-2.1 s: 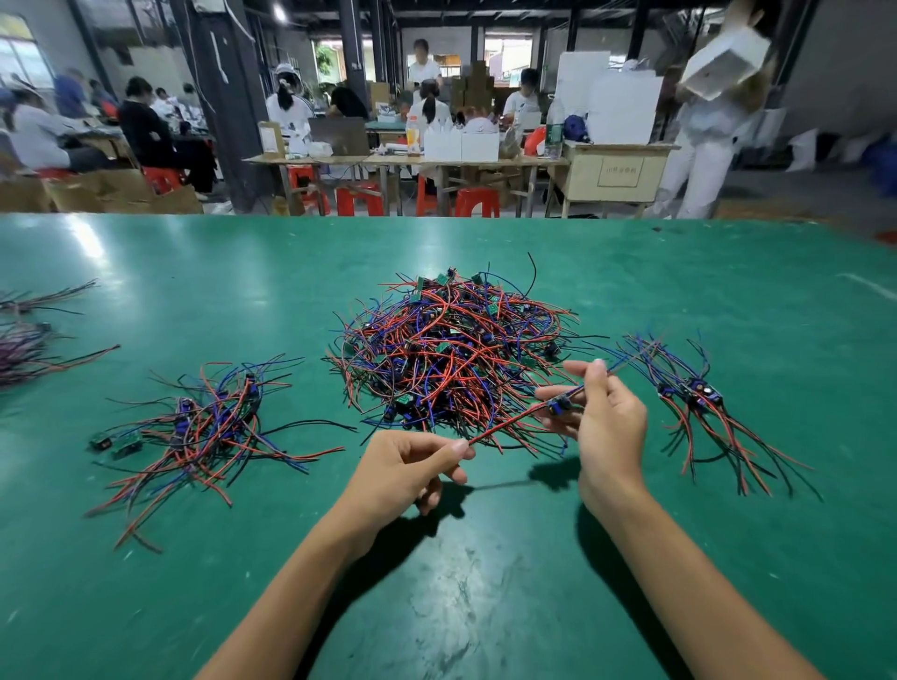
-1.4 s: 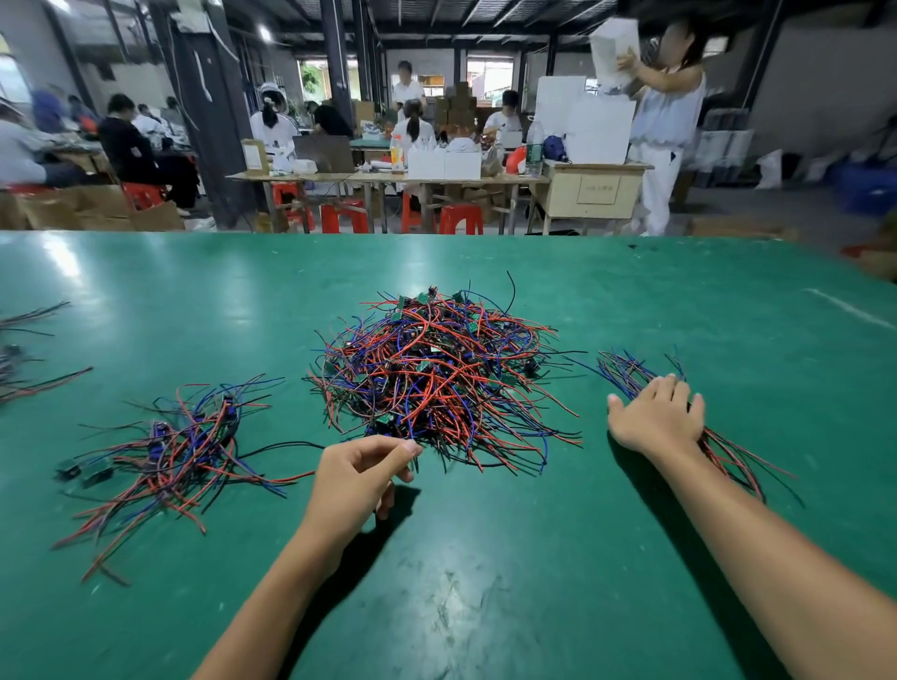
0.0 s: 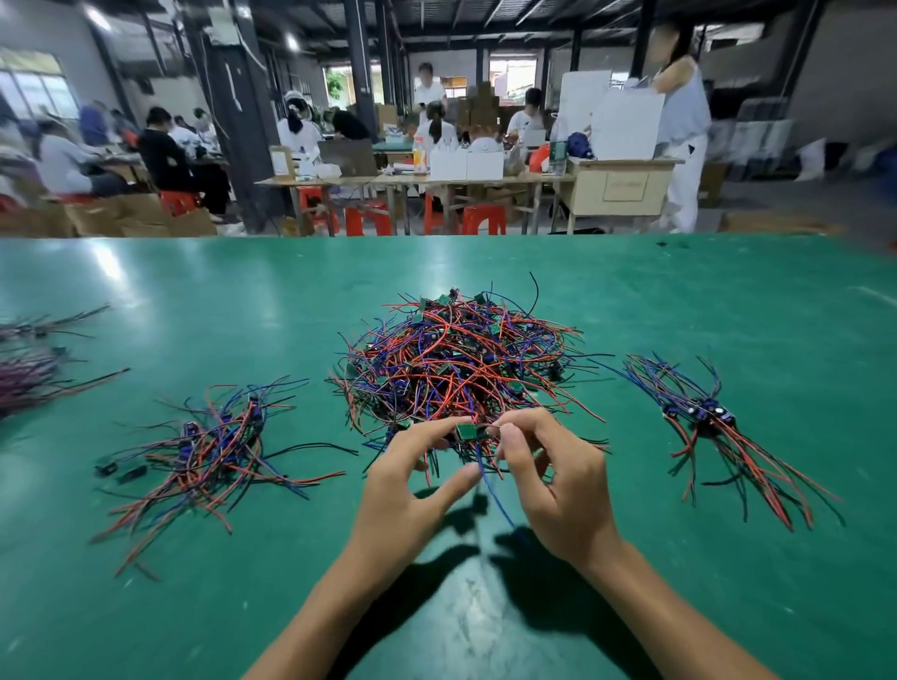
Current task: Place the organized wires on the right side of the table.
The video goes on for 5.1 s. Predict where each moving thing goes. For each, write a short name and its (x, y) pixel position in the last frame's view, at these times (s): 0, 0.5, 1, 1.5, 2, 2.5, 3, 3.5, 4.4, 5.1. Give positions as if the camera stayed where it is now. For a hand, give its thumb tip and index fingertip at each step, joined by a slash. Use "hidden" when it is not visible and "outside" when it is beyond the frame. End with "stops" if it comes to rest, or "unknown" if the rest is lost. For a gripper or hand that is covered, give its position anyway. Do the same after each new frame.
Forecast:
small green circuit board: (468, 432) (432, 421) (466, 456) (263, 398) hidden hidden hidden hidden hidden hidden
circuit module with long blue wire: (485, 464) (486, 478) (484, 483) (483, 481) (492, 468) (475, 446) (460, 431) (454, 425) (221, 410) hidden
left hand: (479, 467)/(470, 421) (424, 428)/(440, 414) (477, 486)/(467, 443) (271, 401)/(254, 378) (294, 446)/(275, 426) (479, 457)/(480, 424) (453, 439)/(456, 421) (440, 431)/(459, 443) (236, 411)/(211, 403) (425, 447)/(427, 417)
right hand: (513, 424)/(498, 427) (523, 430)/(518, 427) (494, 422)/(471, 434) (468, 480)/(485, 460) (484, 469)/(494, 465) (484, 441)/(466, 450) (510, 428)/(472, 412) (537, 418)/(486, 389) (481, 473)/(474, 454) (477, 485)/(468, 479)

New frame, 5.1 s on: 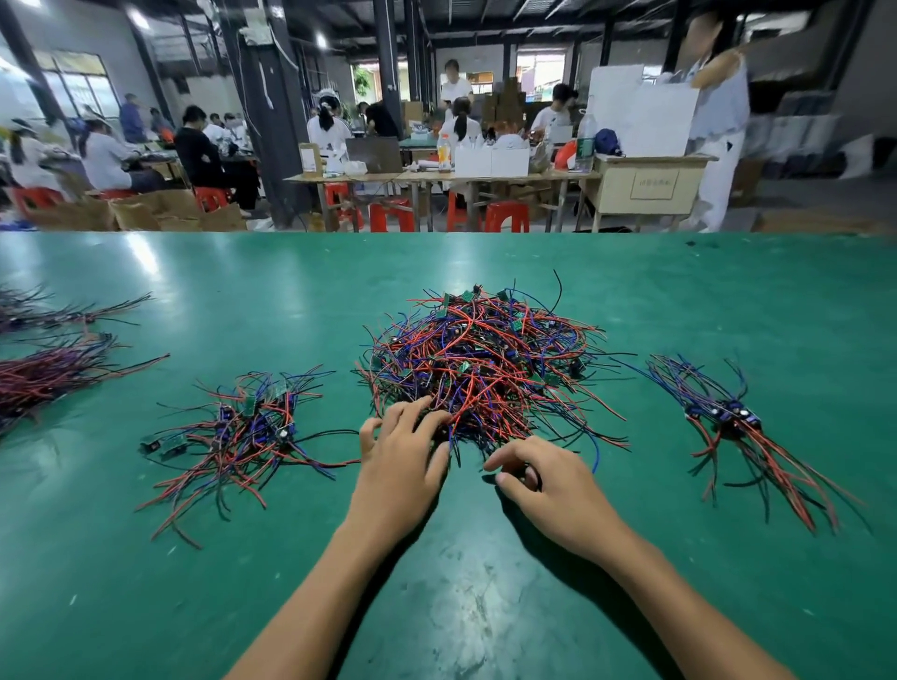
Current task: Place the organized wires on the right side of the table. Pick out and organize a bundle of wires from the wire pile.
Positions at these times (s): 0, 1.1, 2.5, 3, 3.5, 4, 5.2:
small module with black wire: hidden hidden hidden (417, 431) (421, 433) (364, 387) (282, 408)
left hand: (447, 437)/(449, 409) (483, 436)/(488, 431) (323, 420)/(319, 392) (389, 438)/(392, 426) (427, 440)/(423, 444) (353, 392)/(360, 387) (379, 372)/(409, 392)
right hand: (497, 475)/(488, 469) (499, 419)/(490, 414) (495, 467)/(480, 463) (492, 466)/(477, 464) (490, 468)/(477, 469) stops

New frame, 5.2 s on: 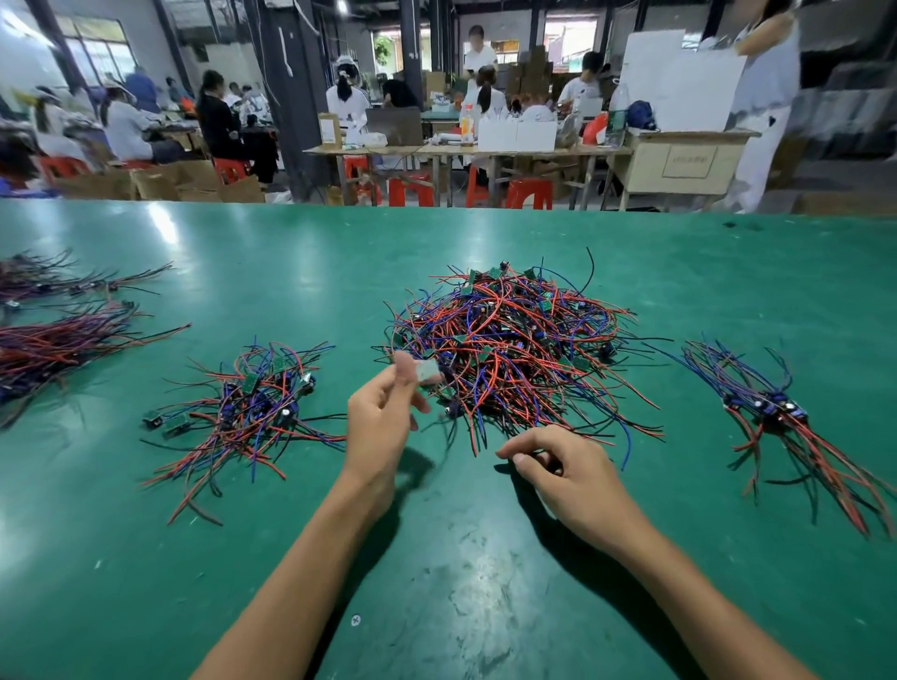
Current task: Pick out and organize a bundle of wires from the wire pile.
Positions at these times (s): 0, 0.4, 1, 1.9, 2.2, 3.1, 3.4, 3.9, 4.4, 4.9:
small green board with thin wire: (411, 372) (404, 352) hidden hidden hidden hidden hidden hidden hidden hidden
circuit module with red, black and blue wires: hidden hidden hidden (509, 412) (510, 412) (483, 401) (467, 388) (471, 399) (438, 391) (438, 390)
left hand: (406, 350)/(436, 372) (394, 342)/(401, 350) (337, 380)/(335, 359) (514, 482)/(532, 451) (508, 426)/(510, 467) (470, 397)/(465, 384) (457, 393)/(431, 380) (475, 408)/(438, 381) (457, 399)/(397, 378) (460, 402)/(396, 381)
right hand: (516, 455)/(501, 459) (519, 457)/(505, 460) (515, 458)/(501, 464) (533, 401)/(485, 427) (528, 414)/(497, 413) (522, 435)/(489, 421) (513, 443)/(489, 427) (499, 464)/(479, 431) (544, 401)/(506, 420) (529, 426)/(528, 426)

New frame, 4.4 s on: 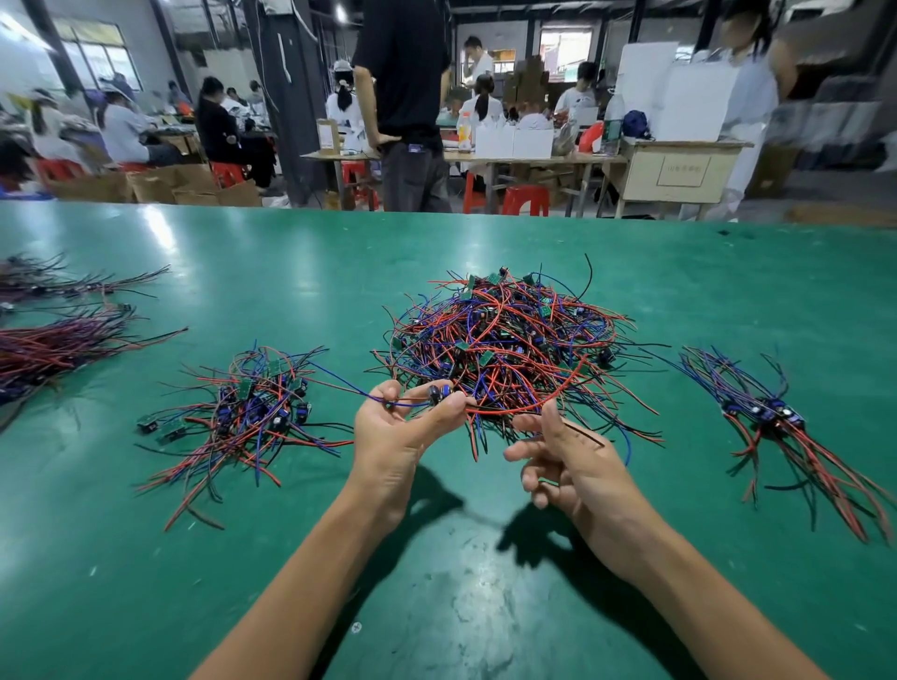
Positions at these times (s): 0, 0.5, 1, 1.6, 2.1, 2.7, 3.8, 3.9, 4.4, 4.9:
circuit module with red, black and blue wires: (440, 395) (440, 394) (427, 396) (467, 414) (523, 453) (507, 479) (502, 509) (499, 498) (478, 429) (519, 425)
left hand: (459, 403)/(399, 382) (462, 406)/(397, 384) (447, 400)/(387, 390) (489, 424)/(420, 403) (500, 428)/(504, 410) (519, 459)/(534, 465) (539, 484)/(554, 496) (541, 468)/(553, 473) (476, 396)/(492, 394) (505, 424)/(504, 427)
right hand: (547, 405)/(508, 424) (532, 430)/(530, 431) (502, 461)/(508, 425) (526, 431)/(516, 409) (537, 423)/(527, 404) (528, 433)/(508, 431) (583, 404)/(569, 410) (591, 393)/(552, 405) (483, 473)/(509, 423) (536, 407)/(527, 406)

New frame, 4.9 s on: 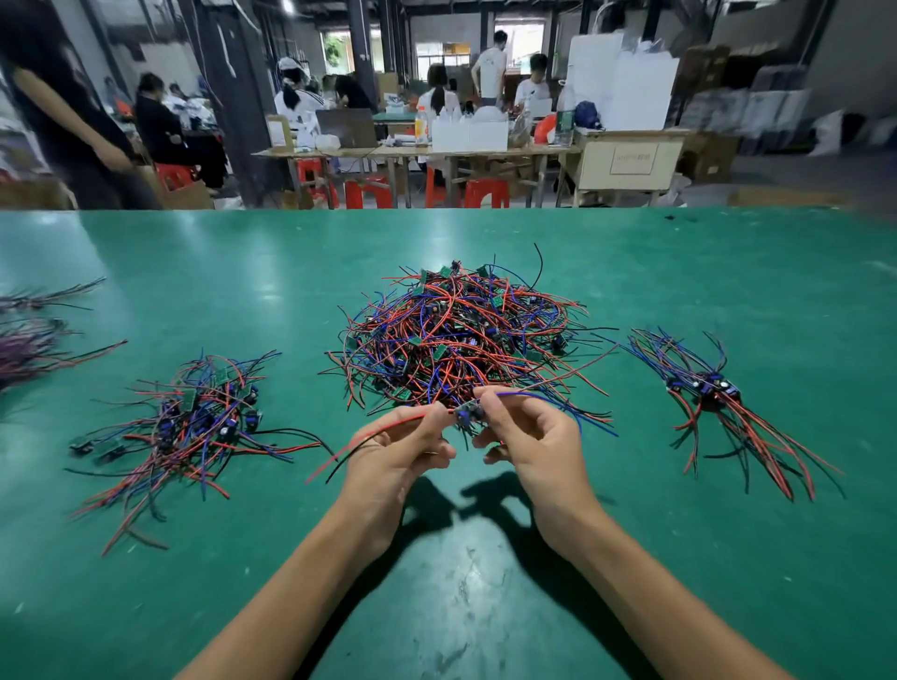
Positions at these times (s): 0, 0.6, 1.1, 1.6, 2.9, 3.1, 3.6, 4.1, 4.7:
circuit module with red, black and blue wires: (467, 416) (488, 463) (515, 439) (526, 432) (474, 480) (470, 483) (491, 516) (475, 491) (510, 433)
left hand: (451, 417)/(452, 420) (489, 461)/(492, 433) (497, 486)/(501, 457) (486, 515)/(513, 452) (478, 441)/(487, 462) (476, 444)/(489, 467) (500, 474)/(506, 506) (486, 454)/(496, 475) (478, 456)/(491, 443)
right hand: (483, 397)/(474, 397) (481, 432)/(487, 452) (521, 391)/(517, 385) (535, 383)/(530, 375) (477, 423)/(485, 419) (474, 426)/(471, 417) (518, 405)/(504, 420) (536, 372)/(497, 394) (522, 383)/(495, 392)

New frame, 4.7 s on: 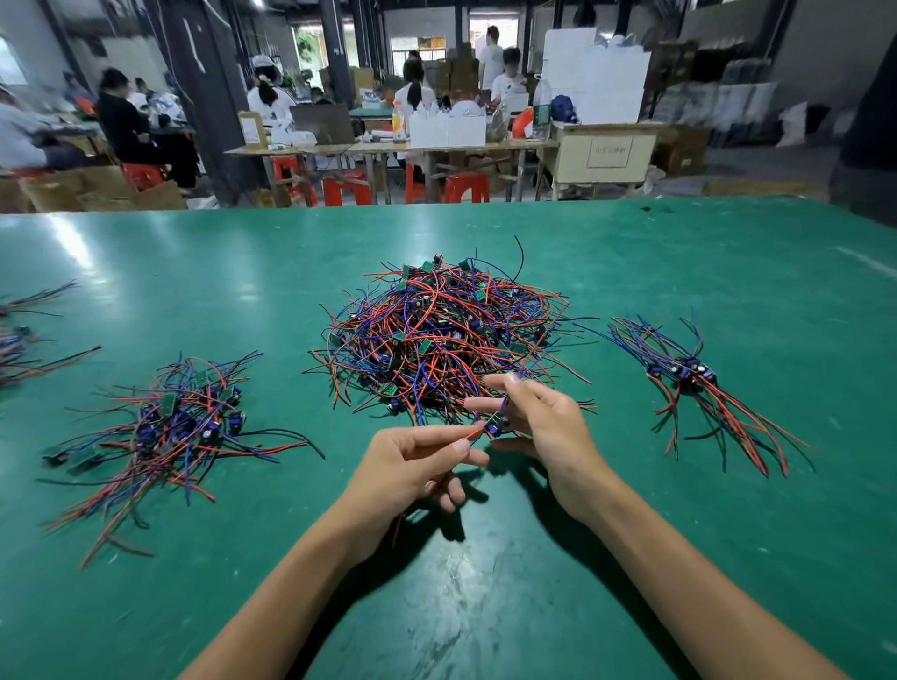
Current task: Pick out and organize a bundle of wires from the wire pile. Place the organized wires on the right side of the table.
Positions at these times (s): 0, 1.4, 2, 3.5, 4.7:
small circuit module with dark wire: hidden (542, 333) (526, 355) (346, 354) (232, 409)
left hand: (466, 447)/(478, 434) (400, 399)/(417, 405) (427, 397)/(450, 416) (353, 358)/(349, 355) (287, 411)/(261, 415)
right hand: (507, 373)/(480, 383) (538, 333)/(547, 328) (532, 348)/(509, 353) (464, 425)/(454, 413) (447, 468)/(429, 472)

